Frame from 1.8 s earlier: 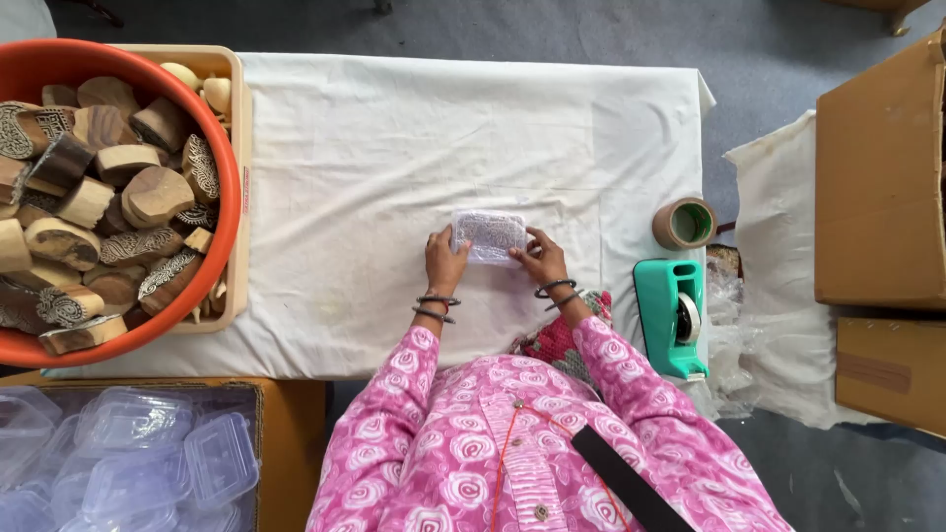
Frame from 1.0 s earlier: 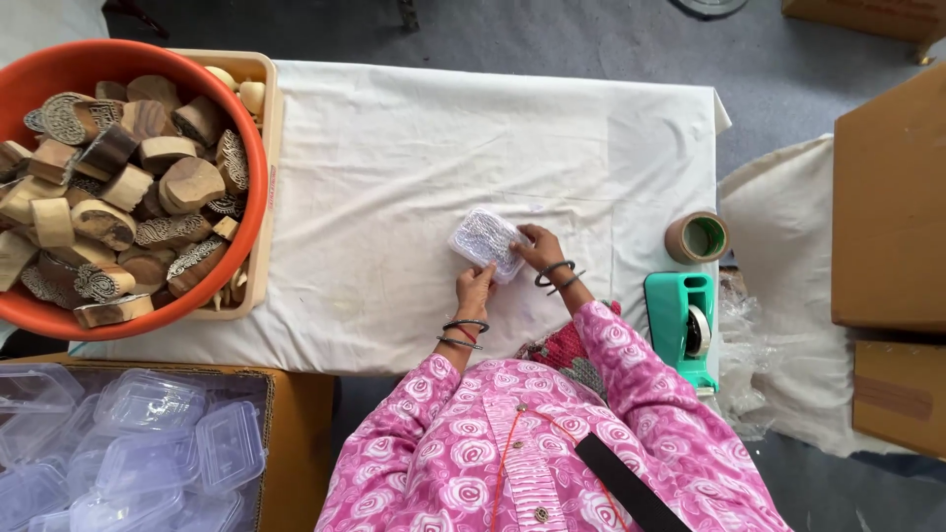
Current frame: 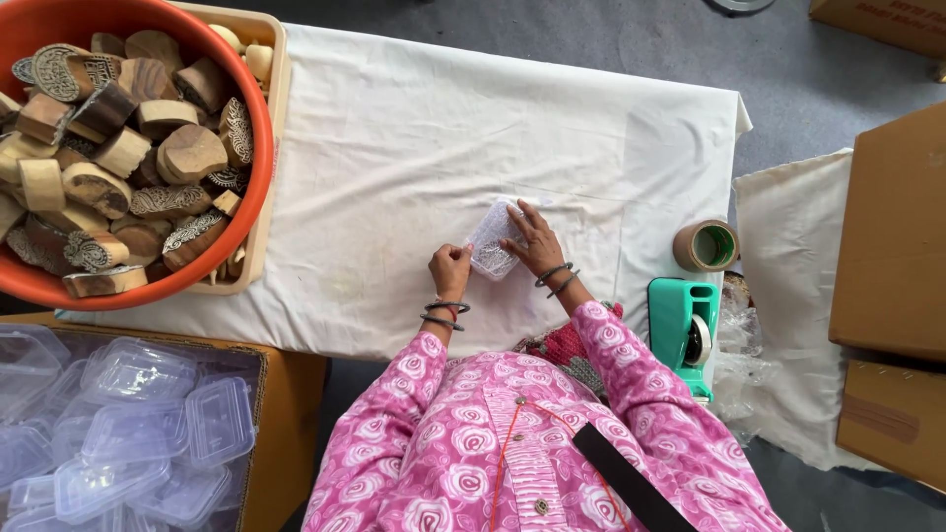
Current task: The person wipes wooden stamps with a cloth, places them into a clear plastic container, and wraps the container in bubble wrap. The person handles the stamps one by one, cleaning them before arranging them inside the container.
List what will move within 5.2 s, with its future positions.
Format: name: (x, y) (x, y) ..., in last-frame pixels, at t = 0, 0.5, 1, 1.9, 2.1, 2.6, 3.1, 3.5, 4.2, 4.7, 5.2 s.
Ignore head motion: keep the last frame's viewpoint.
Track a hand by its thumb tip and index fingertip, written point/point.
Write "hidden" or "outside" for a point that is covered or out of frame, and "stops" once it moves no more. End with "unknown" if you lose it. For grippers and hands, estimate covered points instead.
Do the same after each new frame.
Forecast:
clear plastic container with stamps: (497, 241) (500, 262) (464, 259) (358, 215) (337, 201) (334, 114) (306, 31) (273, 13) outside (301, 70) (301, 70)
left hand: (472, 246)/(464, 259) (462, 250)/(456, 236) (447, 239)/(444, 228) (391, 204)/(403, 221) (366, 193)/(377, 218) (339, 193)/(364, 197) (381, 224)/(390, 228) (376, 225)/(386, 230) (373, 231)/(383, 237) (368, 230)/(378, 234) (353, 250)/(358, 250)
right hand: (498, 243)/(508, 204) (524, 244)/(518, 245) (498, 243)/(494, 244) (462, 206)/(453, 213) (440, 207)/(438, 221) (430, 149)/(432, 161) (402, 78)/(402, 95) (372, 69)/(379, 82) (322, 95)/(315, 70) (342, 108)/(328, 73) (504, 309)/(503, 302)

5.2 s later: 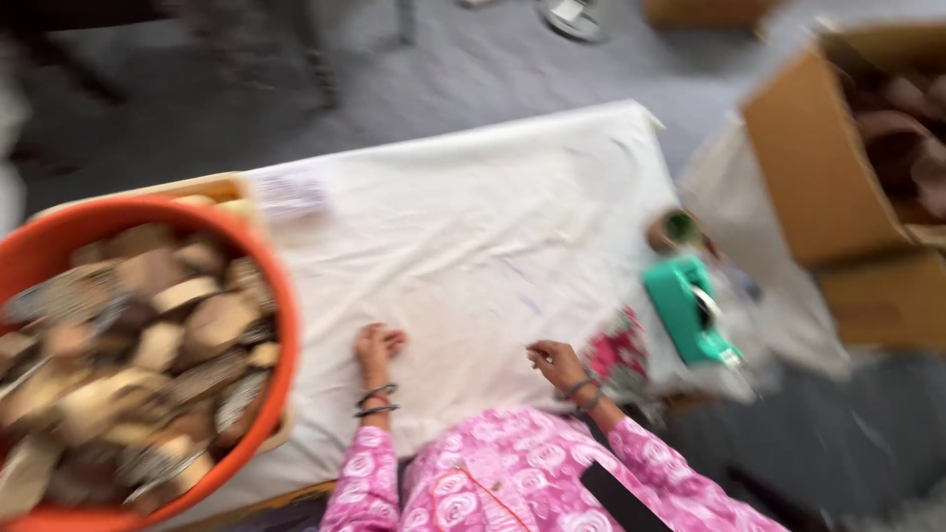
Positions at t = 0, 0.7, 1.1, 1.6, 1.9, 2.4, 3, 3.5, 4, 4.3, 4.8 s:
red patterned cloth: (616, 352) (616, 352) (618, 388) (620, 345) (623, 348) (573, 312) (501, 345) (506, 343) (540, 342) (529, 338) (518, 331)
round carved wooden stamp: (219, 322) (219, 322) (219, 322) (262, 237) (267, 237) (442, 276) (494, 276) (495, 275) (490, 269) (510, 285) (493, 266)
left hand: (377, 324)/(381, 323) (364, 398)/(359, 394) (419, 310)/(422, 309) (282, 267)/(247, 223) (281, 255)/(256, 215) (409, 272)/(448, 264) (480, 268)/(505, 270) (484, 270)/(509, 279) (465, 262)/(498, 258) (506, 275)/(521, 285) (475, 266)/(496, 263)
right hand: (528, 354)/(526, 348) (648, 296)/(649, 298) (638, 350)/(632, 340) (587, 330)/(612, 297) (609, 325)/(624, 307) (579, 287)/(583, 277) (506, 318)/(508, 299) (509, 325)/(503, 302) (539, 308)/(539, 296) (527, 296)/(528, 268) (510, 310)/(517, 281)

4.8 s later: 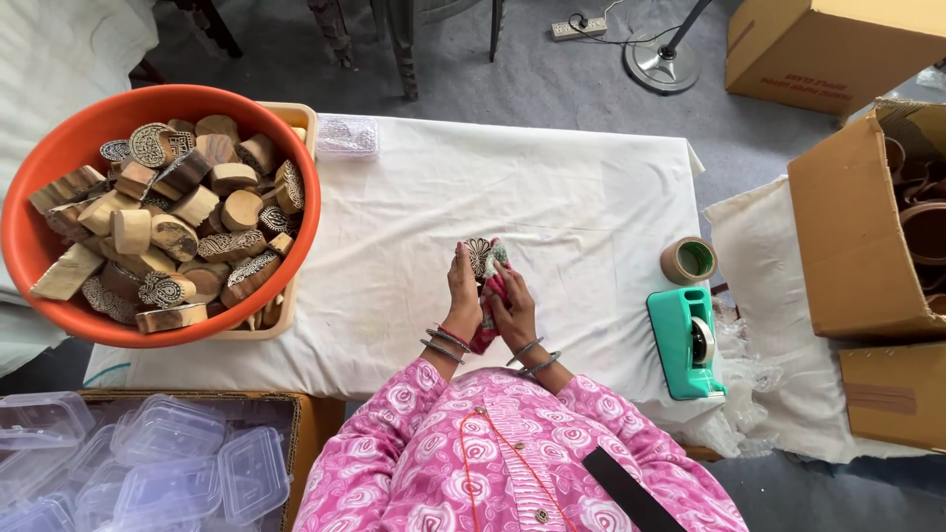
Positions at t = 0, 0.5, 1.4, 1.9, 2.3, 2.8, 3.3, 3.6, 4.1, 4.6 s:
red patterned cloth: (494, 293) (503, 293) (492, 319) (506, 304) (501, 295) (502, 278) (496, 302) (514, 274) (507, 278) (502, 294)
round carved wooden stamp: (476, 256) (481, 274) (461, 263) (492, 275) (484, 273) (484, 259) (477, 258) (474, 255) (498, 262) (487, 271)
left hand: (458, 246)/(478, 245) (476, 254)/(485, 266) (456, 257)/(454, 257) (484, 261)/(489, 261) (476, 265)/(471, 265) (485, 265)/(476, 258) (472, 258)/(465, 254) (476, 265)/(463, 247) (490, 265)/(486, 256) (496, 273)/(487, 265)
right hand: (488, 287)/(496, 260) (489, 287)/(493, 252) (486, 307)/(486, 292) (502, 282)/(502, 263) (488, 292)/(503, 252) (499, 277)/(511, 251) (492, 288)/(506, 259) (515, 267)/(527, 244) (521, 249)/(505, 240) (494, 288)/(504, 268)

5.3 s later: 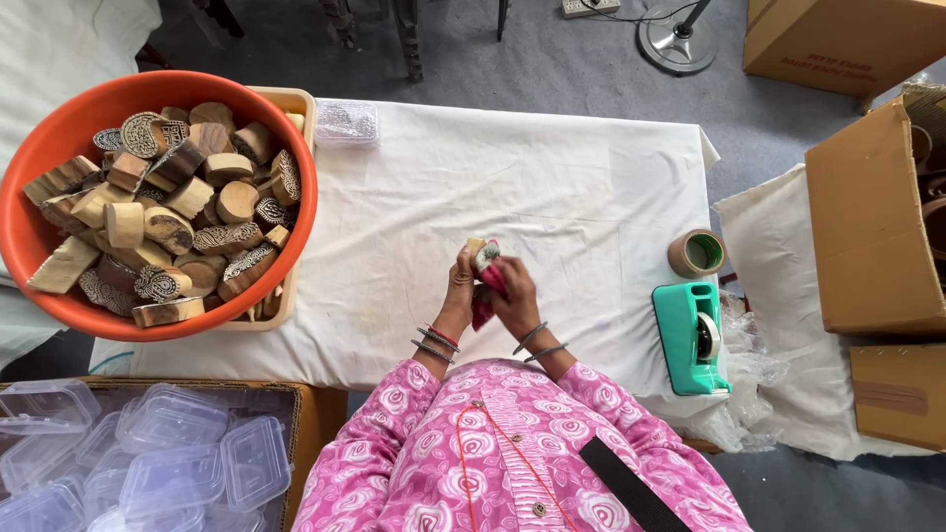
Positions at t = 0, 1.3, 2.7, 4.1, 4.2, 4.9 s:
red patterned cloth: (486, 282) (518, 280) (532, 272) (517, 282) (515, 283) (527, 291)
round carved wooden stamp: (475, 254) (508, 264) (498, 262) (503, 267) (499, 267) (483, 259)
left hand: (459, 248)/(490, 250) (510, 269)/(506, 249) (491, 261)/(468, 227) (504, 276)/(501, 257) (501, 274)/(499, 255) (480, 262)/(463, 244)
right hand: (493, 289)/(490, 262) (529, 245)/(520, 240) (538, 259)/(544, 243) (525, 287)/(512, 248) (521, 292)/(509, 251) (535, 278)/(535, 252)

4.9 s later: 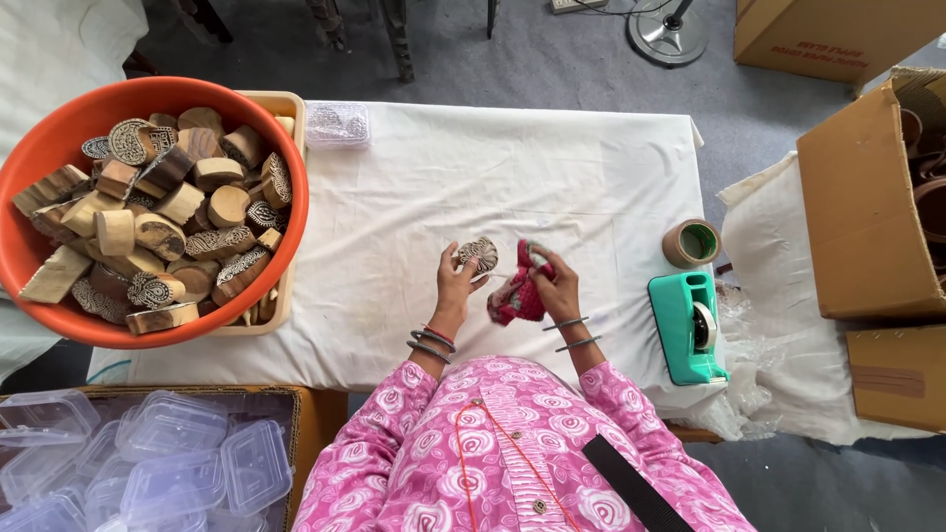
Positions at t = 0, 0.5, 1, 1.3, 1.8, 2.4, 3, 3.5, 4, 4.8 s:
red patterned cloth: (522, 287) (512, 272) (493, 304) (526, 296) (504, 300) (515, 299) (506, 289) (510, 305) (507, 294) (504, 291)
left hand: (475, 259)/(457, 242) (482, 266)/(465, 248) (467, 259)/(456, 255) (461, 253)/(448, 252) (471, 255)/(464, 251) (467, 252)/(462, 249) (507, 265)/(493, 256) (475, 255)/(467, 251) (487, 268)/(483, 254) (485, 263)/(478, 256)
right hand: (530, 274)/(529, 248) (527, 252)/(532, 230) (497, 302)/(488, 288) (530, 280)/(529, 268) (506, 285)/(500, 260) (523, 295)/(512, 275) (508, 268)/(513, 244) (509, 285)/(508, 277) (500, 278)/(509, 250) (503, 280)/(502, 258)

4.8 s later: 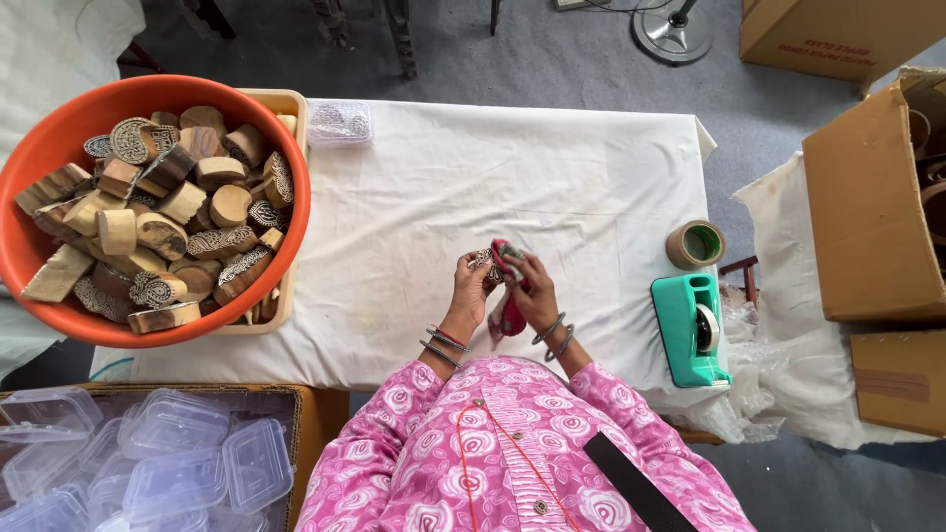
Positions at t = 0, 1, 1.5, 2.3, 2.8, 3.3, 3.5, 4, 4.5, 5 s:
red patterned cloth: (507, 288) (511, 317) (511, 317) (520, 294) (523, 300) (520, 301) (518, 302) (517, 303) (528, 281) (496, 283)
round carved wooden stamp: (485, 266) (504, 266) (577, 245) stops
heart-shaped wooden stamp: (117, 231) (117, 231) (117, 231) (106, 230) (94, 227) (124, 229) (69, 196) (92, 195) stops
small floral carved wooden stamp: (155, 290) (155, 290) (155, 290) (155, 290) (155, 290) (155, 290) (155, 290) (154, 291) (349, 255) (483, 274)
left hand: (488, 260)/(481, 252) (479, 280)/(469, 266) (399, 281)/(399, 274) (161, 244)/(131, 239) (88, 227)/(80, 225) (106, 219)/(103, 215) (70, 205)/(32, 184) (192, 291)/(134, 270) (384, 256)/(341, 229) (484, 284)/(474, 237)
right hand: (506, 277)/(505, 254) (496, 283)/(500, 245) (568, 258)/(584, 225) (537, 280)/(536, 262) (524, 297)/(528, 272) (516, 304)/(526, 272) (517, 303)/(527, 273) (515, 309)/(525, 271) (532, 277)/(541, 265) (488, 300)/(484, 279)

